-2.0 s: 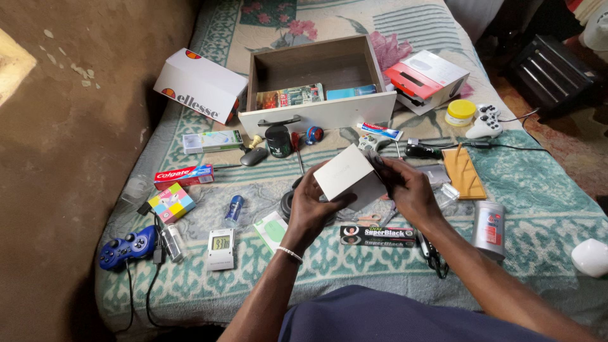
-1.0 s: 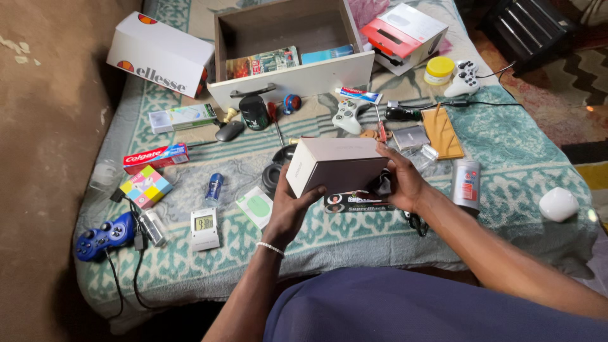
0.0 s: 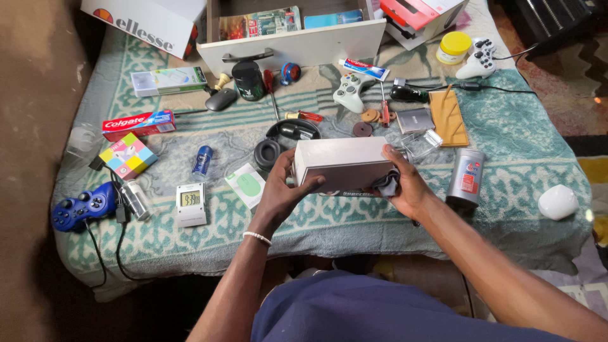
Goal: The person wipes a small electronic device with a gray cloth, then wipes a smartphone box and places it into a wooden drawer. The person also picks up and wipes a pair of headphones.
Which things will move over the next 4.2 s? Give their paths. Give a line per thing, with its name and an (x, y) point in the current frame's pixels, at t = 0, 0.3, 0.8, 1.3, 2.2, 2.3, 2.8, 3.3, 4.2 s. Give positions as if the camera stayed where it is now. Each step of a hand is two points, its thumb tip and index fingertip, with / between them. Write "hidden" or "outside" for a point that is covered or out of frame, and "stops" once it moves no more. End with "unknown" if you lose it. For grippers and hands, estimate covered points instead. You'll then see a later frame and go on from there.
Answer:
white Honor smartphone box: (344, 164) (344, 164) (343, 156) (350, 139) (342, 135) (351, 119) (334, 131) (342, 125) (339, 130)
gray cloth: (387, 182) (392, 179) (397, 165) (390, 100) (370, 94) (325, 125) (348, 111) (325, 115) (367, 77)
left hand: (323, 180)/(306, 151) (326, 186)/(310, 158) (324, 187)/(313, 147) (332, 173)/(321, 128) (334, 163)/(320, 122) (336, 161)/(319, 120) (330, 160)/(312, 124) (336, 161)/(319, 125) (330, 169)/(313, 123)
right hand: (389, 148)/(370, 151) (390, 148)/(371, 146) (399, 136)/(385, 129) (411, 118)/(387, 99) (391, 104)/(367, 92) (356, 138)/(328, 130) (376, 127)/(346, 114) (358, 130)/(326, 120) (381, 93)/(370, 73)

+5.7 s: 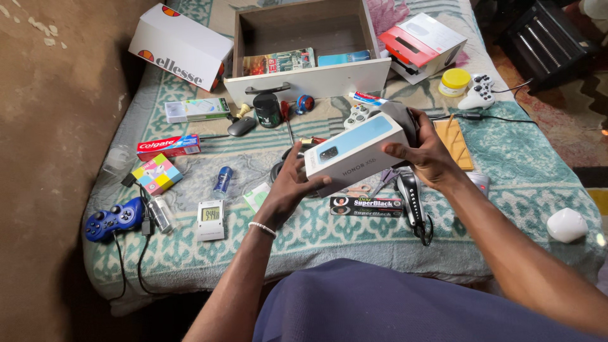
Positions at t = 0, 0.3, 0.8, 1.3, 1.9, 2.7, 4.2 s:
white Honor smartphone box: (356, 152) (344, 157) (317, 160) (319, 156) (338, 129) (325, 83) (271, 73)
gray cloth: (402, 119) (376, 130) (322, 134) (349, 131) (388, 145) (370, 70) (356, 60)
left hand: (329, 183)/(297, 142) (328, 190)/(303, 144) (307, 186)/(286, 141) (294, 181)/(285, 134) (307, 145)/(301, 112) (285, 80)/(293, 92) (299, 71)/(293, 68)
right hand: (392, 149)/(400, 112) (370, 145)/(368, 130) (327, 144)/(314, 138) (356, 139)/(354, 130) (379, 113)/(370, 118) (359, 63)/(363, 69) (360, 67)/(358, 54)

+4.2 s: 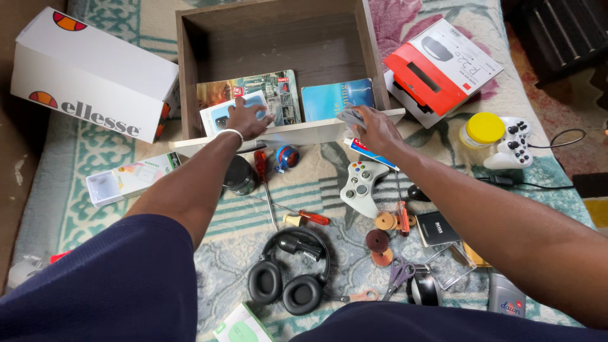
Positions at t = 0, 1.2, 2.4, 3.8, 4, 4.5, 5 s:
white Honor smartphone box: (233, 114) (238, 141) stops
gray cloth: (351, 117) (353, 117) (340, 287) (338, 321) (345, 326) (368, 325) (390, 330)
left hand: (272, 118)/(262, 107) (274, 159)/(260, 150) (318, 287)/(324, 283) (313, 317)/(314, 314) (329, 321)/(326, 319) (348, 317)/(347, 317) (320, 275)/(311, 270)
right hand: (356, 127)/(353, 109) (355, 128)/(355, 116) (352, 273)/(346, 252) (343, 330)/(337, 300) (347, 341)/(346, 303) (379, 339)/(371, 299) (392, 339)/(379, 307)

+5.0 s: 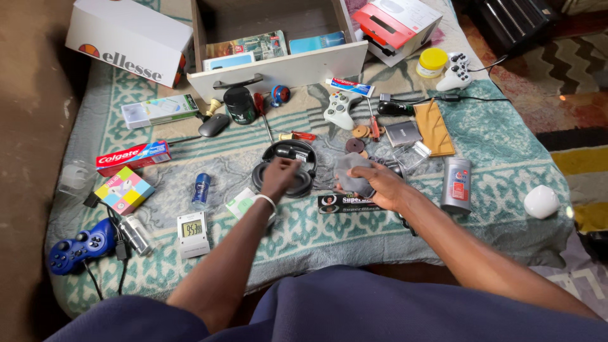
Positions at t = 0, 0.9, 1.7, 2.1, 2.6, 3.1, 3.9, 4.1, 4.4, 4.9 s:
gray cloth: (352, 175) (382, 188) (385, 185) (368, 156) (363, 142) (368, 140) (401, 135) (399, 143) (396, 138) (408, 136)
black over-ear headphones: (287, 169) (294, 167) (292, 155) (304, 144) (316, 150) (318, 148) (348, 139) (350, 131) (356, 117) (362, 109)
left hand: (299, 161)/(293, 164) (275, 161)/(274, 161) (260, 154)/(267, 153) (266, 148)/(277, 151) (273, 152)/(288, 151) (285, 159)/(284, 148) (313, 144)/(320, 134) (318, 137)/(316, 128) (327, 126)/(317, 117) (325, 122)/(322, 111)
right hand: (352, 173)/(344, 165) (378, 186)/(376, 182) (381, 178)/(380, 178) (369, 144)/(368, 146) (348, 136)/(361, 129) (351, 133)/(362, 125) (387, 124)/(390, 122) (394, 122)/(395, 126) (382, 131)/(397, 131) (404, 115)/(393, 121)

